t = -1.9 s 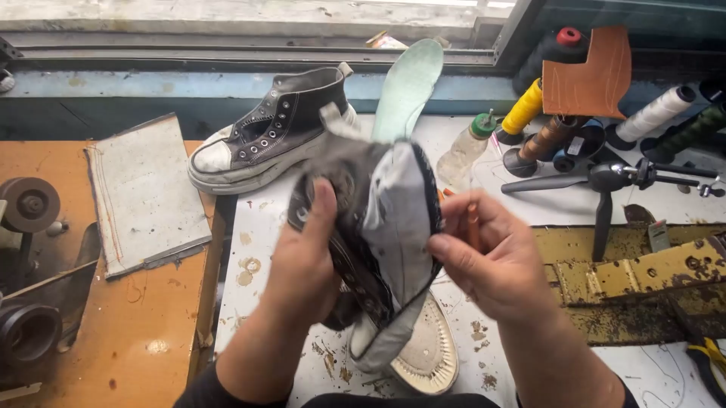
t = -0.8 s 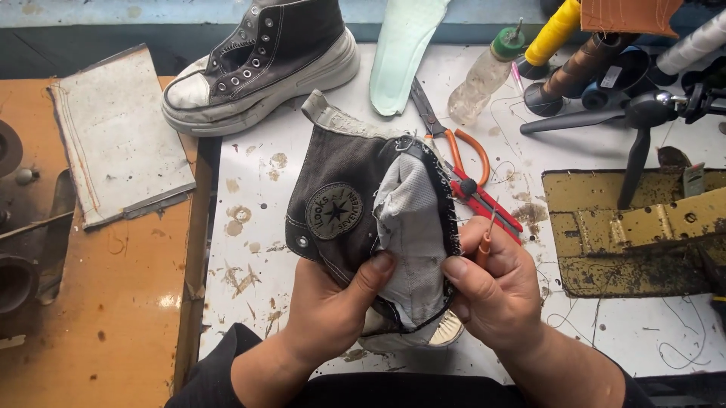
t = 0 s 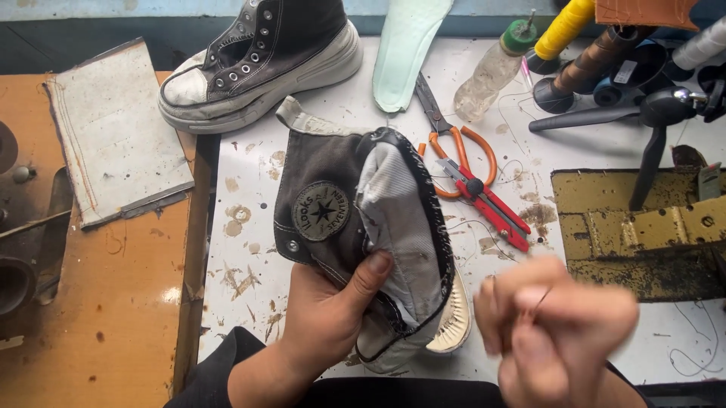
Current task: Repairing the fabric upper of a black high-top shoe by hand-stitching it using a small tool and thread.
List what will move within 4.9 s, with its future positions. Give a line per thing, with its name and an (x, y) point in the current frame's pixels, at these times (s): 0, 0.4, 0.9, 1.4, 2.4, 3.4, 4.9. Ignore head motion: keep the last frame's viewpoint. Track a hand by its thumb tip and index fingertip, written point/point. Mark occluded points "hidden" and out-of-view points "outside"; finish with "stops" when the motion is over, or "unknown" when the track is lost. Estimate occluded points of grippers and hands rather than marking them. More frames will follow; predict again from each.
black canvas high-top shoe upper: (365, 227) (350, 225) (344, 221) (345, 221) (351, 227) (426, 258) (330, 240)
small orange-handled stitching tool: (528, 316) (420, 289) (418, 286) (418, 280) (417, 279) (560, 272) (413, 290)
left hand: (383, 253)/(377, 210) (378, 259)/(377, 234) (381, 259)/(374, 223) (388, 267)/(387, 265) (391, 268)/(396, 277) (437, 303)/(436, 262) (380, 281)/(356, 236)
right hand: (531, 332)/(535, 299) (430, 306)/(423, 282) (423, 301)/(422, 283) (426, 298)/(421, 281) (430, 298)/(423, 283) (602, 269)/(605, 269) (418, 299)/(426, 284)

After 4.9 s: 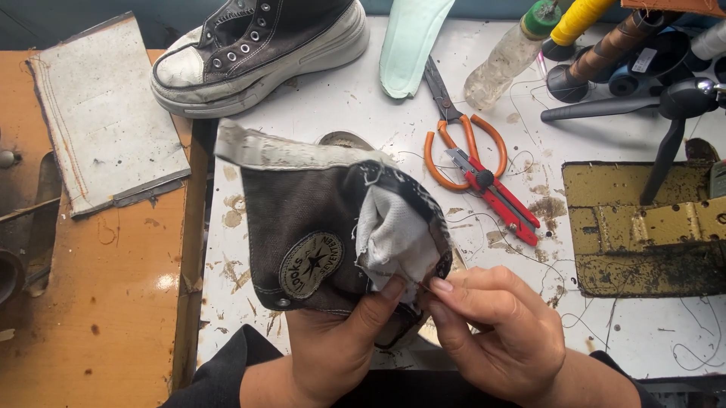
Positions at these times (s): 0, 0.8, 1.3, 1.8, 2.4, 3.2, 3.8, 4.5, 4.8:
black canvas high-top shoe upper: (340, 238) (398, 237) (401, 234) (405, 231) (387, 230) (360, 233) (355, 242) (360, 251) (356, 252)
small orange-handled stitching tool: (429, 291) (601, 256) (502, 270) (500, 267) (511, 218) (435, 292) (435, 299) stops
left hand: (393, 282)/(369, 233) (426, 284)/(407, 227) (427, 265)/(402, 185) (425, 265)/(419, 207) (406, 257)/(400, 212) (396, 277)/(390, 238) (396, 288)/(388, 242) (405, 307)/(405, 251) (399, 296)/(399, 250)
right hand: (433, 301)/(443, 286) (572, 303)/(600, 242) (454, 277)/(464, 268) (452, 267)/(470, 268) (500, 240)/(485, 227) (437, 310)/(448, 293) (436, 313)/(449, 296) (434, 317)/(447, 301) (433, 316)/(448, 304)

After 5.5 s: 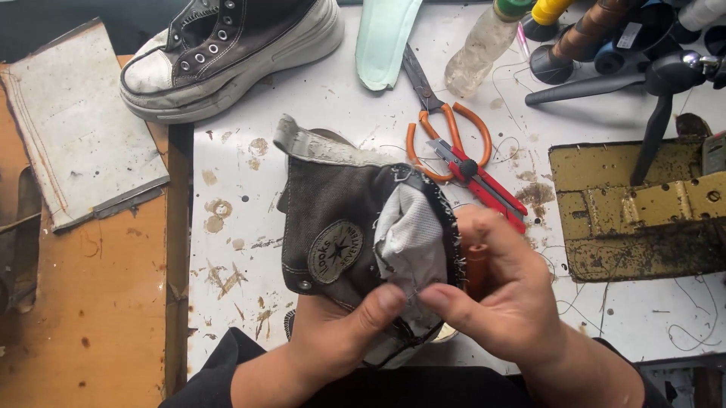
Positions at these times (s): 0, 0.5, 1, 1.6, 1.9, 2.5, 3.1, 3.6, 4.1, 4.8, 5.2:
black canvas high-top shoe upper: (369, 244) (375, 247) (335, 223) (344, 225) (333, 234) (369, 266) (355, 278) (340, 267) (347, 282) (339, 296) (340, 296)
small orange-handled stitching tool: (476, 263) (501, 265) (489, 279) (475, 297) (492, 243) hidden hidden hidden hidden hidden hidden
left hand: (396, 282)/(390, 219) (398, 264)/(380, 191) (356, 241)/(366, 213) (365, 252)/(356, 190) (339, 249)/(322, 192) (299, 314)/(370, 228) (373, 290)/(390, 264) (373, 280)/(379, 259) (390, 310)/(388, 299) (384, 313)/(406, 279) (390, 312)/(410, 275)
right hand: (436, 289)/(442, 244) (431, 265)/(440, 258) (390, 339)/(383, 274) (416, 303)/(421, 254) (445, 242)/(441, 233) (437, 277)/(433, 264) (444, 322)/(433, 300) (433, 358)/(399, 291) (445, 330)/(446, 319) (434, 322)/(422, 312) (436, 320)/(416, 315)

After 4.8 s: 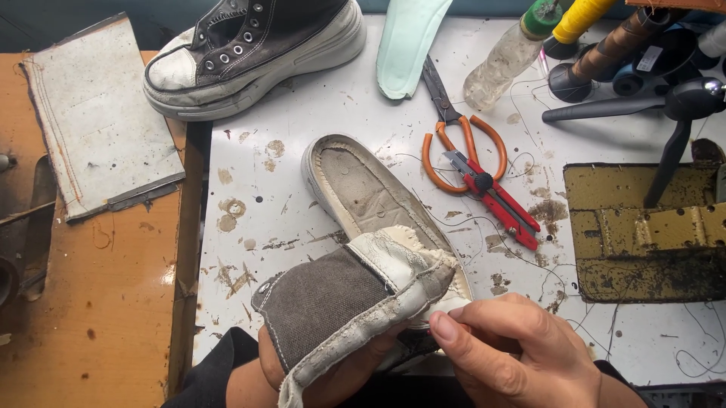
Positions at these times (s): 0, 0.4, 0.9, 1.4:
left hand: (397, 323)/(419, 290) (403, 323)/(423, 286) (403, 323)/(419, 281) (417, 319)/(442, 277)
right hand: (449, 336)/(439, 325) (450, 334)/(433, 328) (451, 325)/(430, 323) (436, 321)/(433, 312)

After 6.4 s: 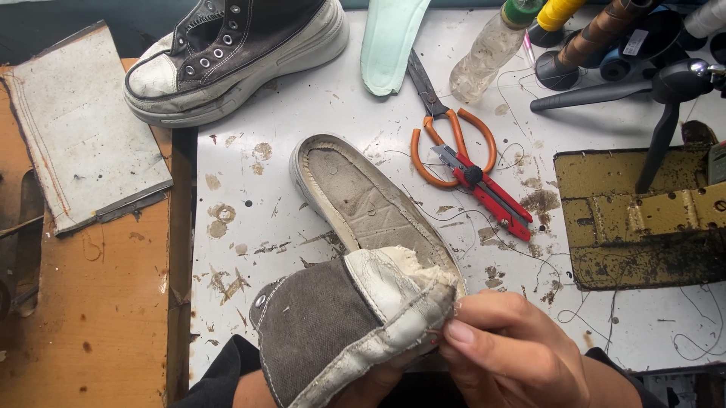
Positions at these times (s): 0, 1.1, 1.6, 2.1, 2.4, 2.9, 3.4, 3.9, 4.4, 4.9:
black canvas high-top shoe upper: (354, 323) (344, 310) (350, 308) (386, 290) (347, 300) (346, 304) (344, 298) (371, 293) (345, 300) (342, 301)
right hand: (450, 350)/(458, 333) (446, 342)/(431, 327) (446, 325)/(429, 313) (705, 368)/(640, 345) (463, 315)/(459, 305) (456, 323)/(437, 312) (452, 312)/(427, 305) (698, 323)/(706, 326) (450, 328)/(430, 311) (452, 321)/(433, 308)

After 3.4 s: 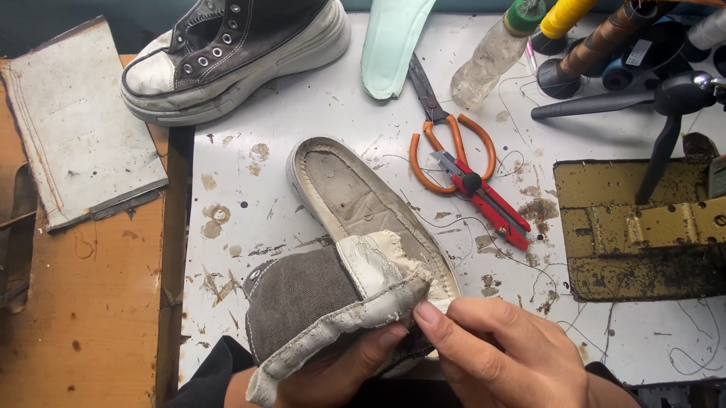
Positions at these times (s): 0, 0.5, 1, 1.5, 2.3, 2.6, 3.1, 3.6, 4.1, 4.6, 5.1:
black canvas high-top shoe upper: (340, 304) (367, 299) (341, 306) (338, 307) (366, 309) (339, 315) (336, 314) (338, 314) (337, 314) (361, 322) (343, 305)
left hand: (394, 328)/(419, 284) (409, 331)/(429, 300) (385, 326)/(415, 285) (382, 332)/(413, 285) (411, 345)/(442, 317) (382, 344)/(419, 298) (382, 334)/(413, 292) (382, 339)/(414, 295) (382, 337)/(413, 294) (408, 354)/(440, 314) (385, 329)/(407, 283)
right hand: (449, 321)/(424, 314) (699, 341)/(707, 344) (447, 337)/(427, 320) (449, 330)/(430, 317) (693, 305)/(661, 313) (450, 329)/(442, 317) (448, 341)/(431, 325) (443, 342)/(432, 327) (442, 337)/(429, 324) (510, 358)/(525, 333) (457, 319)/(447, 307)

